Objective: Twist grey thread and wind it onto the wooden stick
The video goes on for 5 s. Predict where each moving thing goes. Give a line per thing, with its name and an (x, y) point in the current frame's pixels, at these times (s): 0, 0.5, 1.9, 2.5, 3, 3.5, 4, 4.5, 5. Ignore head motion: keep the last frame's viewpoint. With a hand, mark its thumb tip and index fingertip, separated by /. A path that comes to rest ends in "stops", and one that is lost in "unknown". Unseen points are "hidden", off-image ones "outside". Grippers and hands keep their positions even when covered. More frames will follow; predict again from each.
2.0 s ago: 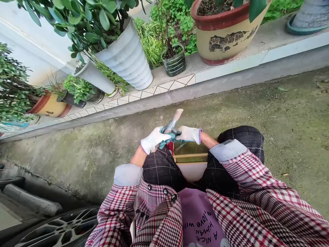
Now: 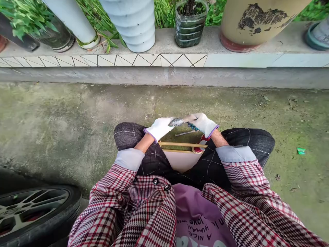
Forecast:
wooden stick wound with grey thread: (175, 123) (171, 116) (174, 119) (174, 118) (174, 117) (172, 115) (176, 128) (171, 116) (175, 126)
small spindle weight: (185, 133) (186, 136) (187, 132) (184, 138) (184, 137) (183, 136) (190, 137) (184, 137) (179, 136)
left hand: (174, 126)/(175, 122) (171, 122)/(172, 120) (177, 125)/(177, 123) (178, 124)/(178, 122) (179, 123)/(179, 120) (177, 121)/(177, 119) (168, 130)/(171, 129) (171, 122)/(172, 120) (168, 129)/(171, 128)
right hand: (187, 121)/(184, 123) (181, 127)/(178, 129) (187, 118)/(186, 118) (184, 118)/(185, 119) (185, 118)/(186, 119) (182, 117)/(181, 118) (189, 118)/(189, 120) (181, 124)/(181, 127) (185, 123)/(184, 125)

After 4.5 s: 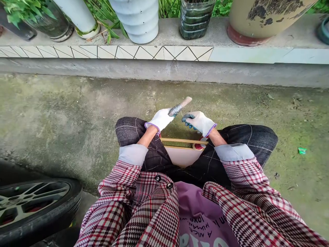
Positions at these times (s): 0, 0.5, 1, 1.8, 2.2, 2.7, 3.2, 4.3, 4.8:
wooden stick wound with grey thread: (174, 111) (177, 122) (178, 119) (176, 126) (178, 119) (169, 109) (180, 124) hidden (170, 105)
small spindle weight: (186, 133) (181, 132) (183, 130) (193, 132) (187, 127) (183, 132) (188, 129) (188, 126) (181, 126)
left hand: (173, 117)/(174, 116) (170, 125)/(172, 124) (178, 127)/(179, 127) (170, 131)/(172, 130) (179, 127)/(178, 124) (168, 116)/(170, 115) (177, 130)/(180, 128) unknown
right hand: (184, 120)/(183, 123) (188, 119)/(187, 121) (188, 116)/(188, 118) (188, 120)/(187, 122) (189, 116)/(186, 118) (185, 123)/(180, 124) (188, 118)/(187, 119) (189, 119)/(187, 121) (188, 116)/(185, 114)

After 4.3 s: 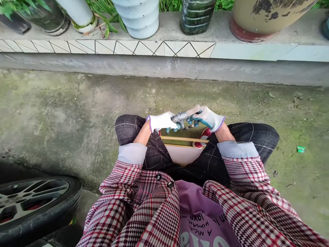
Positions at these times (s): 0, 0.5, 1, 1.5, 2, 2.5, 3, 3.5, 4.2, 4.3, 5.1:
wooden stick wound with grey thread: hidden (170, 102) (171, 103) (172, 103) (172, 108) (180, 116) (174, 110) (179, 124) (179, 114) (180, 114) (147, 92)
small spindle weight: (189, 124) (182, 124) (188, 127) (188, 123) (188, 130) (195, 122) (182, 128) hidden hidden hidden (188, 126)
right hand: (189, 117)/(187, 119) (189, 114)/(186, 112) (191, 109)/(188, 111) (190, 111)/(186, 113) (185, 118)/(184, 120) (191, 113)/(189, 114) (186, 119)/(184, 120) (190, 117)/(189, 118) (187, 115)/(184, 112) unknown

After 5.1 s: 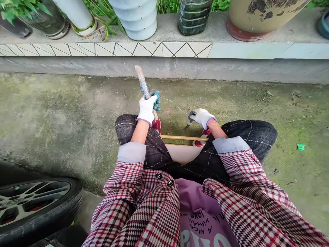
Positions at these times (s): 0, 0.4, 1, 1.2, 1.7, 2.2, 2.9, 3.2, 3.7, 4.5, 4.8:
wooden stick wound with grey thread: (146, 92) (143, 92) (179, 128) (184, 132) (171, 103) (180, 127) (178, 112) (178, 123) (179, 107) (186, 64) (189, 60)
small spindle weight: (188, 126) (189, 118) (200, 131) (195, 125) hidden hidden (183, 130) (199, 131) (179, 126) hidden hidden
left hand: (160, 93)/(158, 93) (156, 95)/(156, 93) (172, 126)/(173, 128) (177, 129)/(180, 130) (171, 109)/(173, 106) (172, 125)/(175, 126) (173, 118)/(176, 116) (171, 123)/(173, 124) (185, 114)/(185, 113) (197, 61)/(192, 62) (202, 55)/(197, 56)
right hand: (190, 118)/(190, 120) (198, 106)/(196, 106) (205, 108)/(203, 109) (204, 102)/(204, 103) unknown

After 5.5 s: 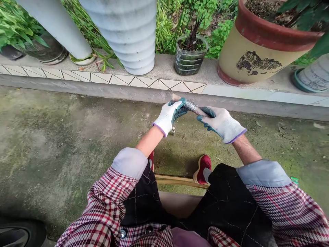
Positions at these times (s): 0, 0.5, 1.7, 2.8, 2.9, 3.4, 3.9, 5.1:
wooden stick wound with grey thread: (191, 106) (195, 108) (206, 104) (194, 127) (192, 136) (198, 115) (196, 128) (195, 157)
small spindle weight: (173, 130) (176, 132) (172, 134) (176, 140) (176, 139) (168, 135) (176, 134) (170, 159)
left hand: (186, 99)/(183, 100) (189, 101)/(187, 101) (190, 115)/(187, 115) (188, 126)/(188, 126) (186, 129)/(187, 129) (186, 123)/(187, 123) (182, 123)/(183, 123) (190, 143)/(186, 140)
right hand: (198, 118)/(197, 114) (201, 117)/(202, 104) (208, 110)/(206, 116) (194, 136)/(197, 136) (195, 144)/(196, 144) (200, 122)/(202, 120) (197, 138)/(199, 136) (199, 168)/(198, 160)

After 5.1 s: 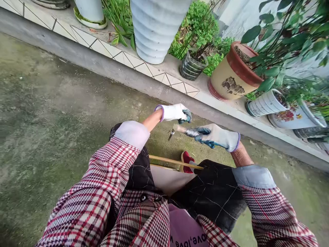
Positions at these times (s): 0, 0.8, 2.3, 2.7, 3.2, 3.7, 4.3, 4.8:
wooden stick wound with grey thread: (192, 133) (196, 103) (191, 120) (187, 121) (194, 106) (193, 118) (189, 114) (197, 108)
small spindle weight: (171, 134) (176, 119) (165, 125) (169, 127) (173, 129) (160, 121) (171, 127) (167, 122)
left hand: (190, 123)/(188, 120) (187, 111)/(188, 112) (180, 115)/(182, 116) (181, 118)/(183, 119) (190, 115)/(189, 115) (181, 115)/(182, 115) (185, 117)/(185, 116) (188, 116)/(186, 117)
right hand: (195, 139)/(192, 137) (194, 109)/(196, 112) (193, 127)/(191, 126) (190, 125)/(190, 124) (192, 112)/(193, 113) (194, 124)/(193, 125) (191, 120)/(191, 118) (195, 113)/(197, 117)

